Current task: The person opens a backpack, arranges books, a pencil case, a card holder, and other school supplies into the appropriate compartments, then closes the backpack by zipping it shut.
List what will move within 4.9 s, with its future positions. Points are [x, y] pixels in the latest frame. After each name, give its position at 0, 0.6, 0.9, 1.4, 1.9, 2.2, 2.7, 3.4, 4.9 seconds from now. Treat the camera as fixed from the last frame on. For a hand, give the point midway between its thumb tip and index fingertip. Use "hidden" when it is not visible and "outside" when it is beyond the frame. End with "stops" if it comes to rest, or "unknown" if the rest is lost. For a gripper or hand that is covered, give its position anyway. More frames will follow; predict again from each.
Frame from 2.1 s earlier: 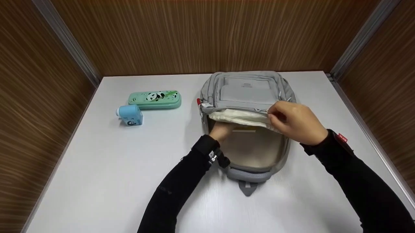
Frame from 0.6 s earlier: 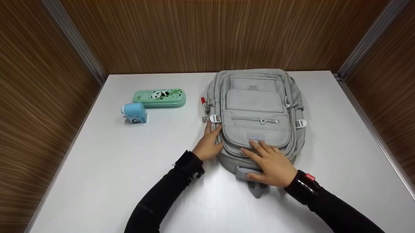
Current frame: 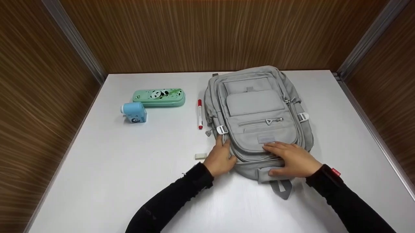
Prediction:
gray backpack: [258, 120] [259, 118] [259, 118] [259, 116] [256, 113] [256, 112] [256, 113] [256, 113] [250, 112]
left hand: [234, 146] [222, 121] [220, 117] [225, 124] [230, 130] [231, 129] [231, 129] [233, 131] [227, 124]
right hand: [270, 158] [258, 162] [250, 162] [274, 154] [281, 148] [254, 149] [233, 150] [235, 148] [274, 161]

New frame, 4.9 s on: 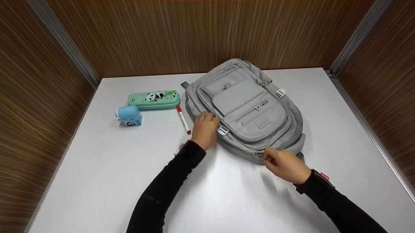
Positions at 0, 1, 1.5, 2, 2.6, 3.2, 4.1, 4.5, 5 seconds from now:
gray backpack: [244, 111] [241, 112] [234, 110] [233, 108] [233, 109] [235, 108] [235, 112] stops
left hand: [222, 124] [234, 151] [208, 142] [237, 143] [261, 147] [264, 151] [249, 156] [263, 152] [257, 160]
right hand: [270, 159] [271, 153] [278, 148] [272, 145] [276, 142] [292, 132] [295, 126] [295, 128] [295, 122]

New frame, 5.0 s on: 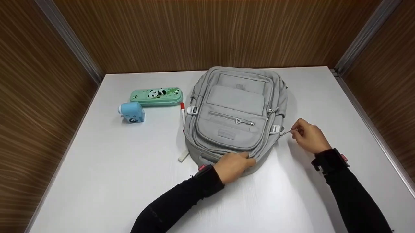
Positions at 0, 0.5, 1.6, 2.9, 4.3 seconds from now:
left hand: [252, 165] [237, 170] [217, 160] [217, 161] [224, 159]
right hand: [295, 130] [295, 127] [284, 115] [275, 116] [278, 131]

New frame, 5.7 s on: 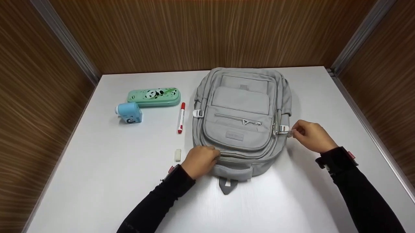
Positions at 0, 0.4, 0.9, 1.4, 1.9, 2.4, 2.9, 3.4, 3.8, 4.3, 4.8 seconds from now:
left hand: [219, 158] [220, 155] [228, 157] [233, 157] [247, 161] [223, 158] [228, 156] [230, 156] [232, 160] [240, 152] [241, 148]
right hand: [295, 131] [290, 140] [282, 149] [281, 154] [284, 142] [294, 144] [292, 152] [280, 152] [290, 140] [298, 145] [294, 151]

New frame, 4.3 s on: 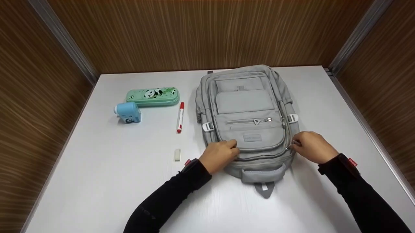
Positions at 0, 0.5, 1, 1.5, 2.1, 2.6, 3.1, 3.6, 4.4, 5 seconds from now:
left hand: [239, 152] [240, 148] [241, 148] [249, 155] [246, 153] [227, 157] [240, 158] [255, 158] [233, 148] [238, 154]
right hand: [297, 145] [292, 151] [294, 147] [291, 151] [270, 158] [278, 155] [267, 154] [264, 153] [272, 159] [268, 151]

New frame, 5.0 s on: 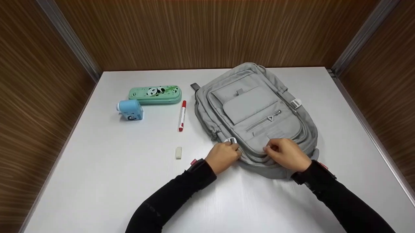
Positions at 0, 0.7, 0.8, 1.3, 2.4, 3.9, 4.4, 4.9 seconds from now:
left hand: [240, 153] [245, 153] [246, 152] [253, 153] [224, 133] [237, 144] [247, 149] [241, 142]
right hand: [269, 151] [263, 156] [263, 152] [292, 142] [280, 159] [239, 136] [272, 112] [272, 114]

